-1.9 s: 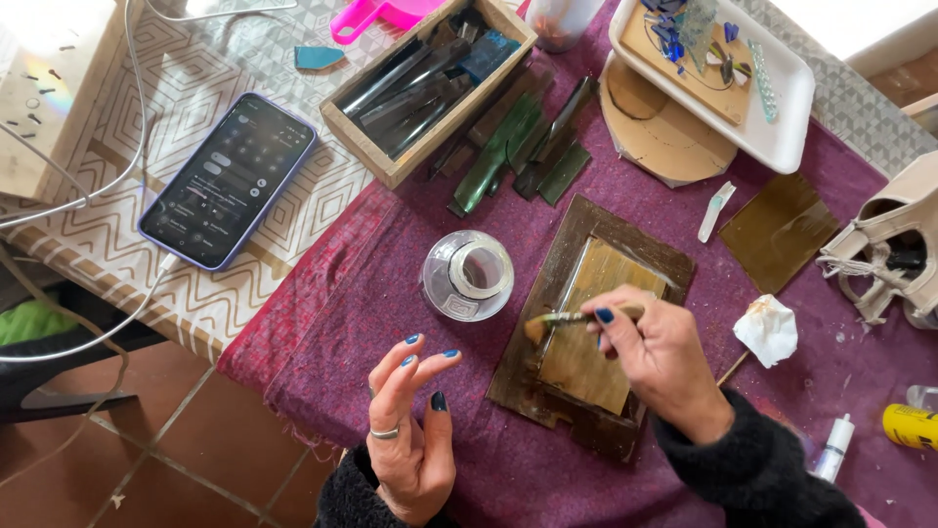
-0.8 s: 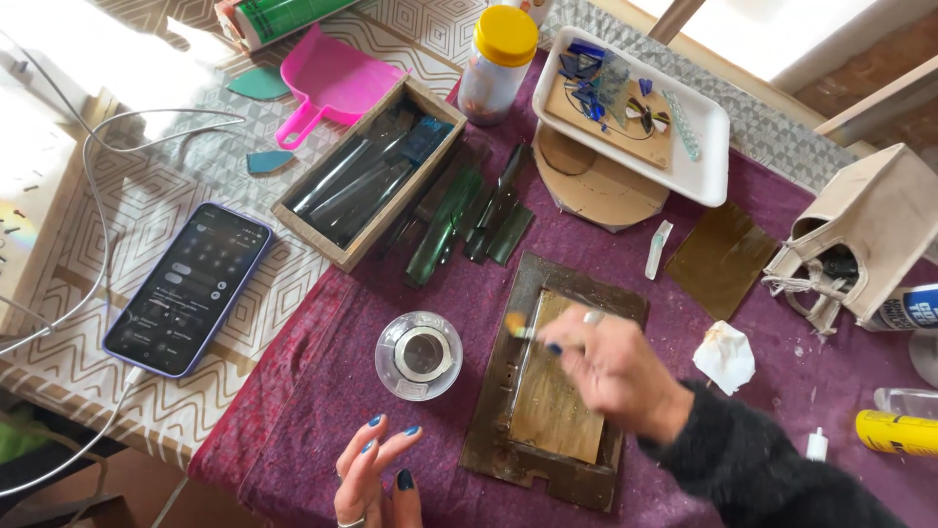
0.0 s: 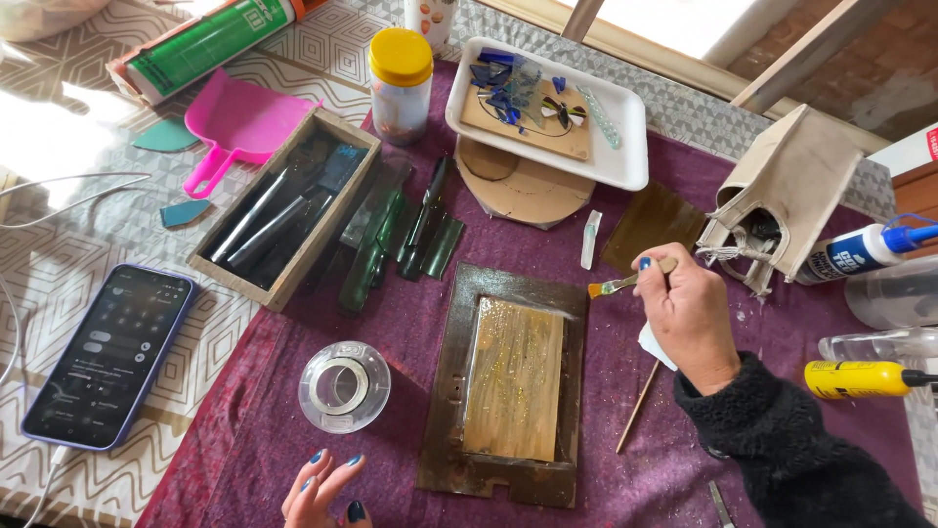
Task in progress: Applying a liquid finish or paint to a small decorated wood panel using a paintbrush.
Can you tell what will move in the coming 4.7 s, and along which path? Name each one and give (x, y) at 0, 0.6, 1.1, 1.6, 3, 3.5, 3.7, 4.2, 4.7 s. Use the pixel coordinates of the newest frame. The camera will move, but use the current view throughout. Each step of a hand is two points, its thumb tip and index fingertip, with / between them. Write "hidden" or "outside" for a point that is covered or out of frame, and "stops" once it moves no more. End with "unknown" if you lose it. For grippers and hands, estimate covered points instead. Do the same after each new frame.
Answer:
small paintbrush: (629, 280) (561, 274) (613, 429) (633, 391) hidden (717, 442) (720, 439) (742, 425) (601, 344)
dark-framed glittery wood panel: (507, 383) (507, 383) (507, 383) (507, 383) (532, 403) (548, 433) (571, 446) (184, 226) (251, 215)
left hand: (350, 491)/(308, 471) (352, 489)/(304, 469) (353, 501)/(303, 478) outside/(313, 496) (442, 504)/(448, 467) outside/(481, 499) outside outside/(4, 403) (83, 321)/(106, 285)
right hand: (638, 261)/(634, 268) (583, 253)/(575, 261) (614, 447)/(613, 432) (639, 402)/(636, 394) unknown

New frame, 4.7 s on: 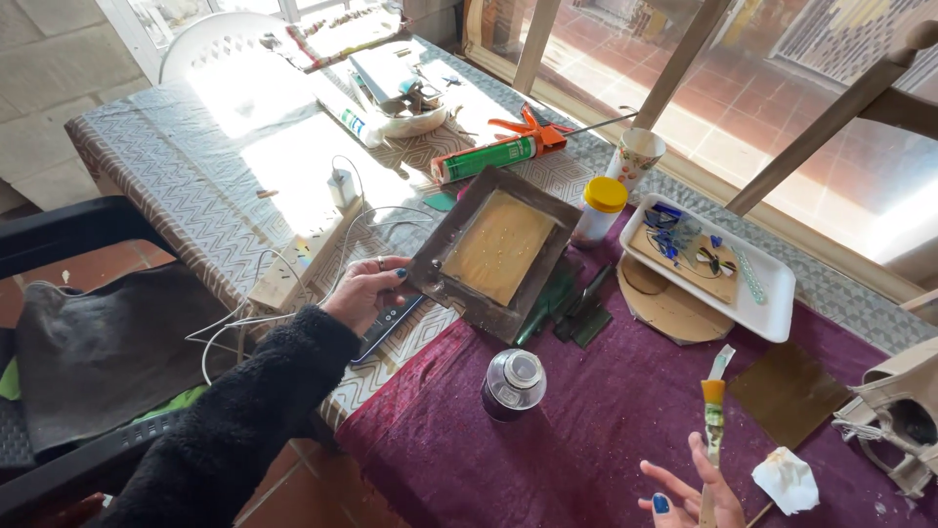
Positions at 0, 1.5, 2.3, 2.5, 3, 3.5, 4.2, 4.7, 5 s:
small paintbrush: (712, 450) (849, 339) (858, 318) (914, 304) outside (735, 441) (783, 270) (840, 287) (859, 299)
rectangular amber glitter panel: (788, 393) (788, 393) (788, 393) (802, 387) (811, 358) (672, 424) (698, 432) stops
white tray with glass mosaic pieces: (708, 265) (708, 265) (708, 265) (708, 265) (708, 265) (708, 265) (727, 253) (765, 271) (788, 284)
left hand: (400, 275)/(414, 263) (564, 512)/(578, 464) outside outside outside (617, 490)/(608, 443) (683, 304)/(636, 250) (663, 275)/(626, 225) (667, 277)/(636, 225)
right hand: (672, 499)/(706, 447) (757, 416)/(846, 348) (774, 401)/(854, 323) (819, 374)/(886, 311) (834, 372)/(919, 300) (643, 482)/(725, 417) (749, 313)/(792, 269) (788, 337)/(831, 291) (801, 356)/(852, 307)

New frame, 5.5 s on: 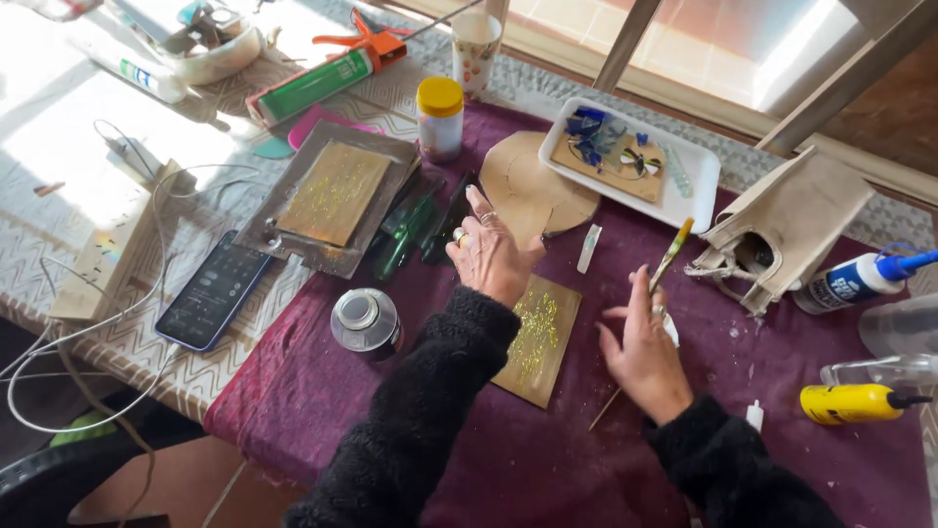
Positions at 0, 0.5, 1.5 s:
small paintbrush: (661, 268) (725, 395) (763, 424)
oval amber panel: (525, 243) (570, 362) (591, 380)
left hand: (535, 248)/(460, 193) (541, 355)/(588, 370) (605, 427)/(568, 366)
right hand: (601, 328)/(654, 266) (651, 444)/(706, 385) (663, 446)/(739, 406)

